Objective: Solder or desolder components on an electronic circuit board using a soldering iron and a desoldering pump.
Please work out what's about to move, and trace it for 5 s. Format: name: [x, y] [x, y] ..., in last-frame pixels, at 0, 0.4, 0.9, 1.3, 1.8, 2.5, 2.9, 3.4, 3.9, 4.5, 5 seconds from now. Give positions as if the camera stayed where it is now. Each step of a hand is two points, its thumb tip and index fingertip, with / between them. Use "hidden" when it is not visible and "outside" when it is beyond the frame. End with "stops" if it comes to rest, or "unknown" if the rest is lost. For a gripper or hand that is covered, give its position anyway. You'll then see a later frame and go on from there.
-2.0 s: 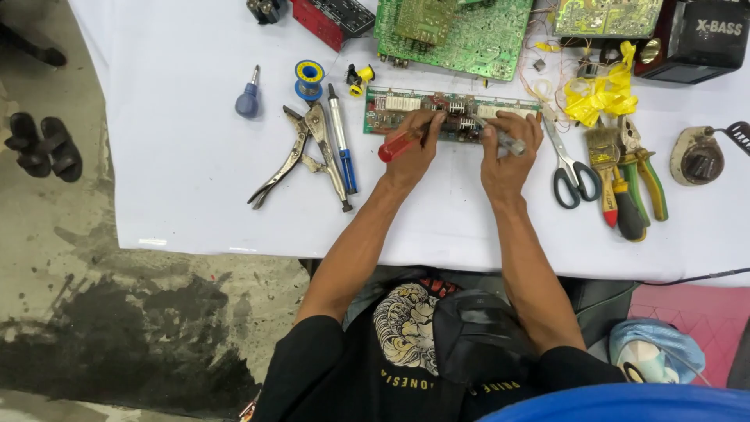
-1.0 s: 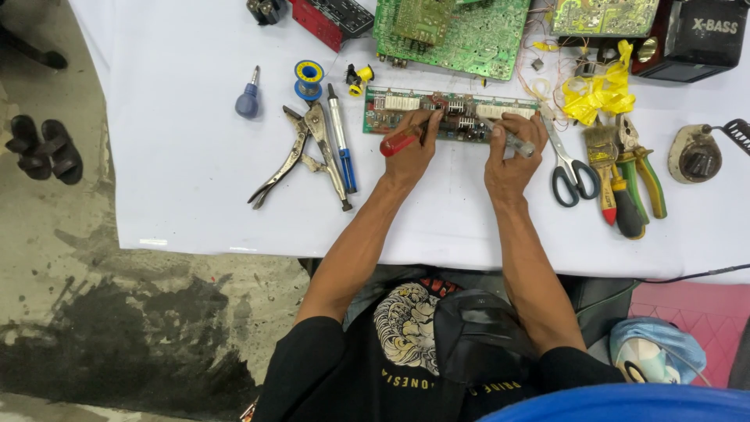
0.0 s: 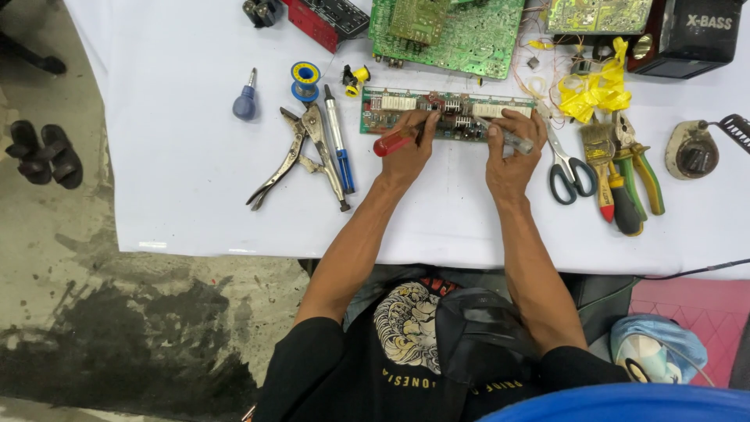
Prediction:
red-handled screwdriver: [404, 136] [400, 143] [409, 140] [399, 134] [382, 124] [393, 128] [396, 128] [394, 124] [388, 123] [392, 130] [391, 130]
clear-handled screwdriver: [505, 136] [503, 138] [507, 139] [516, 139] [544, 141] [528, 142] [528, 141] [525, 140] [509, 140] [505, 138] [500, 138]
left hand: [438, 118]/[434, 121] [438, 123]/[437, 126] [436, 117]/[429, 123] [432, 116]/[424, 123] [417, 110]/[412, 118] [430, 116]/[420, 127] [433, 116]/[421, 126] [430, 112]/[420, 122] stops
right hand: [493, 123]/[494, 127] [494, 125]/[496, 131] [499, 125]/[499, 131] [507, 125]/[507, 133] [538, 127]/[535, 133] [524, 127]/[519, 136] [525, 125]/[520, 134] [523, 126]/[517, 131] [502, 126]/[502, 130] [493, 127]/[495, 129] [488, 123]/[491, 126]

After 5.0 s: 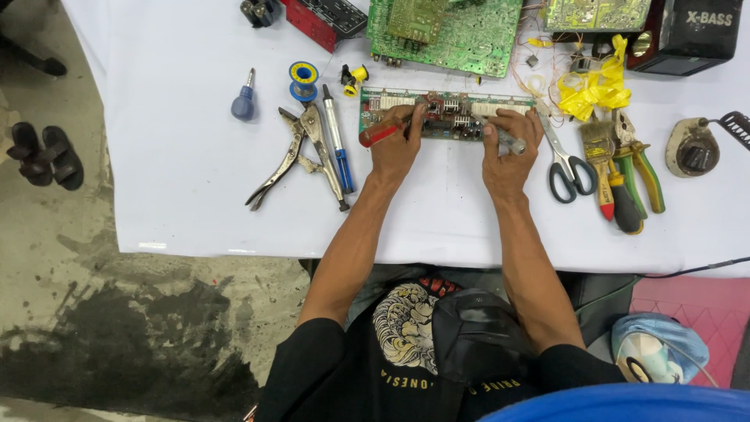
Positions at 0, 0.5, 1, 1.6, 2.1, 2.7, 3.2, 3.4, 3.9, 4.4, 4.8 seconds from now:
red-handled screwdriver: [390, 129] [389, 130] [389, 129] [387, 126] [386, 128] [390, 148] [410, 151] [410, 152] stops
clear-handled screwdriver: [499, 136] [498, 136] [496, 135] [498, 129] [490, 124] [486, 140] [486, 147] [494, 150] [492, 151] [497, 148] [499, 151]
left hand: [424, 110]/[419, 115] [425, 110]/[419, 116] [424, 111]/[418, 118] [423, 110]/[416, 117] [421, 109]/[414, 115] [429, 119]/[428, 124] [445, 130]/[444, 134] stops
right hand: [487, 122]/[491, 124] [488, 123]/[491, 126] [484, 122]/[488, 125] [487, 117]/[489, 122] [478, 113]/[484, 115] [474, 127]/[476, 135] [474, 134]/[478, 141] [486, 136]/[486, 142] [481, 138]/[482, 144] [490, 135]/[489, 141] [491, 138]/[489, 145]

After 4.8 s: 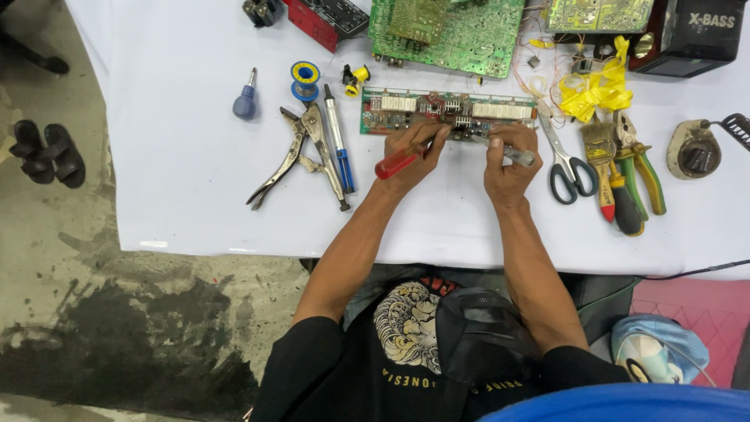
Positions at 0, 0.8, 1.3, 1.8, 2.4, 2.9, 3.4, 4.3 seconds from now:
red-handled screwdriver: [411, 155] [436, 162] [427, 163] [425, 157] [427, 165] [419, 151] [427, 159] [433, 156]
clear-handled screwdriver: [503, 149] [515, 143] [526, 141] [517, 148] [523, 148] [490, 138] stops
left hand: [448, 127]/[448, 130] [466, 138]/[459, 135] [462, 136]/[455, 135] [459, 134]/[456, 134] [464, 142]/[458, 143] [454, 132]/[452, 136] [462, 140]/[459, 142] [464, 141]/[459, 143]
right hand: [495, 136]/[492, 143] [510, 126]/[507, 135] [524, 124]/[519, 132] [510, 134]/[504, 140] [520, 135]/[512, 135] [468, 135]/[476, 130] [475, 135]/[476, 128] [478, 134]/[481, 128]

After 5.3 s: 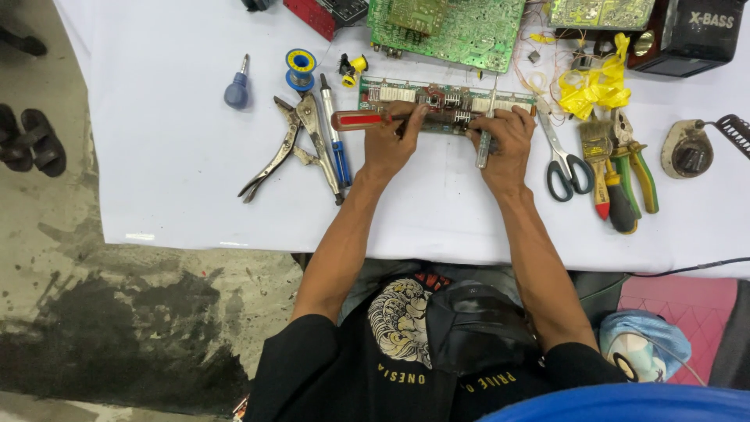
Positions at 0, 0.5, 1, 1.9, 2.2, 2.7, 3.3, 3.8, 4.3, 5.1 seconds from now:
red-handled screwdriver: [376, 118] [389, 118] [395, 118] [389, 120] [397, 122] [402, 127] [395, 122] [393, 115] [385, 120] [379, 109]
clear-handled screwdriver: [486, 131] [485, 130] [484, 129] [491, 135] [525, 148] [513, 144] [526, 145] [469, 120] [462, 124] [453, 110]
left hand: [428, 110]/[423, 117] [426, 107]/[415, 116] [425, 111]/[407, 126] [436, 105]/[414, 127] [436, 114]/[424, 118] [439, 114]/[431, 115] [434, 111]/[422, 121] [425, 111]/[413, 121] [419, 100]/[409, 113] [409, 98]/[396, 108]
right hand: [466, 130]/[473, 125] [467, 129]/[472, 123] [464, 129]/[469, 121] [470, 130]/[476, 118] [510, 144]/[516, 126] [502, 131]/[502, 134] [521, 131]/[513, 135] [454, 112]/[456, 112] [451, 112]/[450, 117] [442, 101]/[440, 108]

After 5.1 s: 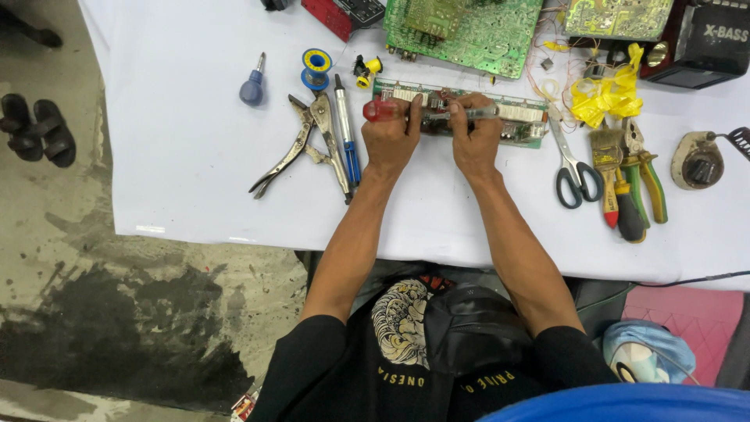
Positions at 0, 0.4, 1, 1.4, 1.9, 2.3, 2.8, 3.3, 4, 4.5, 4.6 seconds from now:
red-handled screwdriver: [393, 110] [401, 105] [397, 104] [398, 107] [397, 108] [395, 108] [400, 126] [405, 125] [400, 132] [413, 135] [413, 135]
clear-handled screwdriver: [466, 114] [472, 113] [475, 114] [476, 115] [473, 113] [470, 115] [472, 123] [471, 124] [467, 130] [527, 143] [526, 143]
left hand: [423, 100]/[409, 109] [426, 99]/[411, 115] [424, 102]/[411, 118] [425, 101]/[411, 114] [424, 102]/[413, 113] [421, 102]/[409, 114] [432, 102]/[425, 108] [431, 103]/[422, 110] [432, 106]/[425, 111] [444, 110]/[435, 113] [443, 110]/[437, 113]
right hand: [456, 104]/[453, 111] [463, 99]/[465, 109] [464, 99]/[463, 107] [464, 102]/[463, 108] [464, 100]/[459, 110] [458, 104]/[460, 107] [460, 115]/[462, 108] [456, 116]/[458, 112] [451, 120]/[454, 115] [523, 130]/[513, 132] [521, 131]/[514, 129]

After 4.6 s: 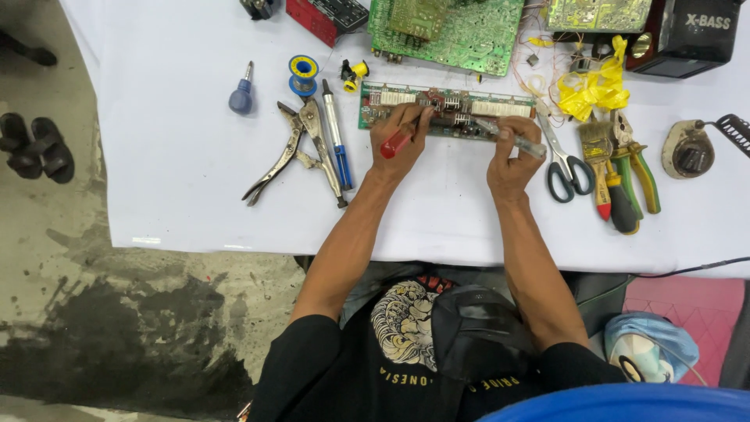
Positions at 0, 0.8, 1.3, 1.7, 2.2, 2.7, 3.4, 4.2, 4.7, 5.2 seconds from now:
red-handled screwdriver: [403, 136] [408, 145] [399, 139] [401, 139] [410, 141] [415, 141] [417, 142] [388, 120] [391, 118] [380, 111]
clear-handled screwdriver: [514, 140] [524, 139] [534, 136] [532, 140] [519, 134] [502, 131] [506, 130] [453, 118] [455, 125] [453, 126]
left hand: [432, 110]/[426, 114] [447, 120]/[447, 124] [439, 116]/[435, 121] [442, 117]/[439, 123] [450, 118]/[450, 120] [450, 118]/[447, 119] [451, 120]/[450, 120] [417, 103]/[406, 117] [416, 104]/[405, 118] [403, 103]/[393, 117]
right hand: [509, 127]/[503, 126] [517, 124]/[512, 131] [530, 120]/[525, 127] [531, 122]/[523, 129] [511, 123]/[509, 121] [491, 118]/[491, 119] [499, 119]/[498, 124] [440, 112]/[445, 110] [442, 116]/[445, 115] [441, 118]/[441, 120]

